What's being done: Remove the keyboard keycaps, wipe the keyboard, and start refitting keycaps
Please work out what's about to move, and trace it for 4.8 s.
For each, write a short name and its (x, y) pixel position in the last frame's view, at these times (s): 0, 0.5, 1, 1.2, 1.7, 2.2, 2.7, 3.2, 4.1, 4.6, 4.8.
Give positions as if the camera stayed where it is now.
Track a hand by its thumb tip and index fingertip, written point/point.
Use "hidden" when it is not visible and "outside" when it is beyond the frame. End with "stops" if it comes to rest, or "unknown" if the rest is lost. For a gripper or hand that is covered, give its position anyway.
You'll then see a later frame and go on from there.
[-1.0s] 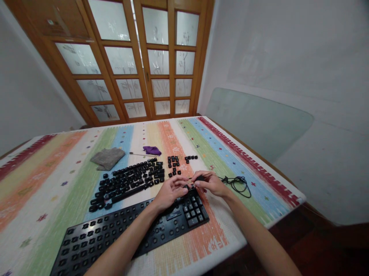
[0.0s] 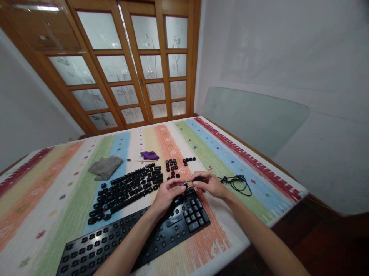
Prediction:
wire keycap puller: (197, 179) (197, 179) (205, 173) (207, 169) (211, 166) (211, 167) (209, 169) (204, 180) (192, 186) (198, 179) (200, 179)
black keycap: (185, 186) (188, 184) (188, 167) (191, 163) (190, 162) stops
left hand: (187, 188)/(185, 182) (189, 187)/(189, 181) (190, 171)/(192, 167) (191, 167)/(195, 163) (190, 164)/(193, 163) (188, 164)/(192, 163) (185, 166)/(189, 164) (181, 197)/(184, 195) (179, 205)/(186, 204) (184, 204)/(186, 189) (190, 201)/(188, 184)
right hand: (193, 184)/(189, 183) (194, 184)/(190, 182) (203, 176)/(199, 173) (205, 172)/(202, 170) (209, 169)/(206, 167) (208, 171)/(205, 169) (204, 174)/(202, 171) (197, 192)/(200, 190) (185, 199)/(189, 197) (191, 185)/(194, 186) (193, 185)/(194, 184)

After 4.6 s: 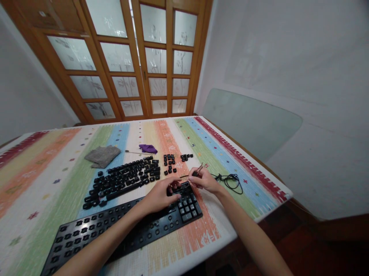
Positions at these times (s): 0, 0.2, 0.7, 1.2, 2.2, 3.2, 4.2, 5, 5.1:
wire keycap puller: (195, 173) (197, 174) (199, 170) (203, 169) (203, 170) (202, 176) (191, 187) stops
black keycap: (181, 186) (182, 183) (184, 176) (190, 162) (190, 157) (188, 159) stops
left hand: (180, 196)/(183, 183) (186, 194)/(185, 178) (186, 179)/(186, 176) (188, 165)/(191, 164) (190, 158)/(190, 160) (177, 192)/(180, 191) (175, 219)/(180, 205) (186, 206)/(183, 193) (188, 207)/(184, 194)
right hand: (188, 179)/(190, 180) (190, 179)/(191, 179) (192, 172)/(193, 174) (195, 170)/(197, 173) (194, 173)/(197, 175) (196, 177)/(198, 184) (183, 187)/(186, 198) (186, 183)/(186, 198) (188, 183)/(188, 198)

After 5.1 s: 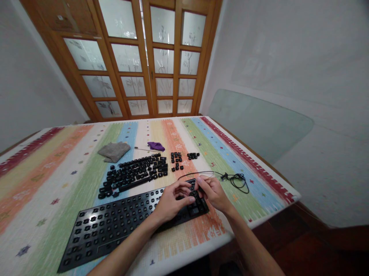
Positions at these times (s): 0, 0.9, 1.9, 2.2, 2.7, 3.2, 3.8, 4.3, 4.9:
wire keycap puller: (199, 184) (213, 182) (222, 187) (221, 188) (210, 191) (199, 190) (192, 194) (197, 175) (208, 185)
black keycap: (191, 194) (195, 165) (197, 160) stops
left hand: (196, 201)/(192, 189) (195, 166)/(196, 166) (197, 161)/(198, 162) (196, 161)/(197, 159) (186, 185)/(187, 184) (179, 194)/(182, 194) (178, 194)/(181, 194) (179, 194)/(181, 194) (204, 201)/(199, 199)
right hand: (197, 178)/(196, 193) (210, 176)/(208, 187) (220, 183)/(216, 194) (217, 184)/(213, 194) (206, 186)/(202, 197) (192, 186)/(194, 199) (186, 192)/(187, 200) (192, 173)/(192, 187) (206, 178)/(203, 194)

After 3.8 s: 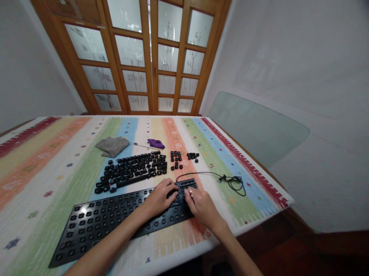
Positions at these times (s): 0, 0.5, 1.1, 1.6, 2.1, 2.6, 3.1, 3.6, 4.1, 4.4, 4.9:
wire keycap puller: (191, 194) (197, 175) (209, 185) (209, 183) (214, 184) (220, 192) (217, 193) (199, 193) (197, 192) stops
black keycap: hidden hidden (199, 195) (199, 188) (193, 167) (193, 161) stops
left hand: (177, 193)/(179, 193) (178, 193)/(180, 193) (203, 201)/(198, 199) (202, 193)/(199, 188) (193, 170)/(195, 169) (193, 161)/(195, 162) (191, 161)/(194, 162) (177, 184)/(180, 185) (175, 186)/(179, 188) stops
right hand: (186, 191)/(186, 199) (192, 173)/(192, 187) (207, 179)/(203, 194) (207, 179)/(202, 190) (213, 179)/(206, 188) (222, 185)/(212, 194) (216, 186)/(209, 196) (194, 188)/(191, 199) (193, 185)/(190, 195) stops

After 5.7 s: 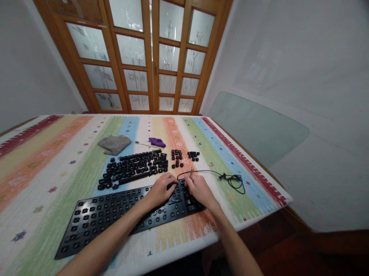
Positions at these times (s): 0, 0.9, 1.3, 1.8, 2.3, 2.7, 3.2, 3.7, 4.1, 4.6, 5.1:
wire keycap puller: (190, 177) (204, 182) (207, 181) (217, 183) (220, 187) (219, 188) (218, 190) (209, 190) (199, 196) (203, 178) (210, 185)
black keycap: hidden (196, 188) (198, 182) (193, 161) stops
left hand: (176, 184)/(179, 186) (197, 195)/(196, 184) (199, 190)/(195, 184) (192, 162)/(193, 162) (190, 160)/(192, 161) (190, 159)/(192, 161) (188, 161)/(192, 161) (179, 186)/(183, 187) (179, 188)/(183, 190) (182, 188)/(184, 188) (201, 191)/(198, 194)
right hand: (185, 174)/(185, 187) (202, 176)/(197, 187) (204, 175)/(200, 184) (215, 178)/(209, 187) (218, 182)/(212, 191) (217, 183)/(211, 192) (214, 185)/(209, 195) (205, 186)/(201, 196) (192, 192)/(193, 200) (197, 175)/(197, 188) (205, 180)/(202, 189)

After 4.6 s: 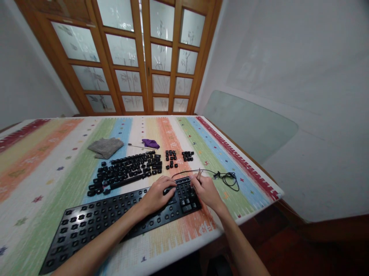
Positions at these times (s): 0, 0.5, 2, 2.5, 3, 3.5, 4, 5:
wire keycap puller: (197, 178) (203, 185) (210, 188) (200, 192) (187, 200) (189, 180) (199, 180) (212, 182)
black keycap: (190, 193) (194, 189) (186, 162) hidden hidden hidden hidden hidden
black keycap: hidden hidden hidden hidden hidden (186, 196) (191, 187) (189, 163)
left hand: (175, 189)/(178, 189) (195, 191)/(192, 194) (187, 163)/(188, 165) (174, 180)/(172, 183) (174, 182)/(173, 184) (173, 182)/(174, 184) (191, 186)/(187, 191) (189, 163)/(188, 166)
right hand: (190, 175)/(191, 188) (198, 180)/(196, 190) (206, 187)/(202, 186) (194, 193)/(192, 197) (184, 196)/(181, 201) (187, 181)/(185, 187) (194, 178)/(192, 182) (207, 178)/(203, 180)

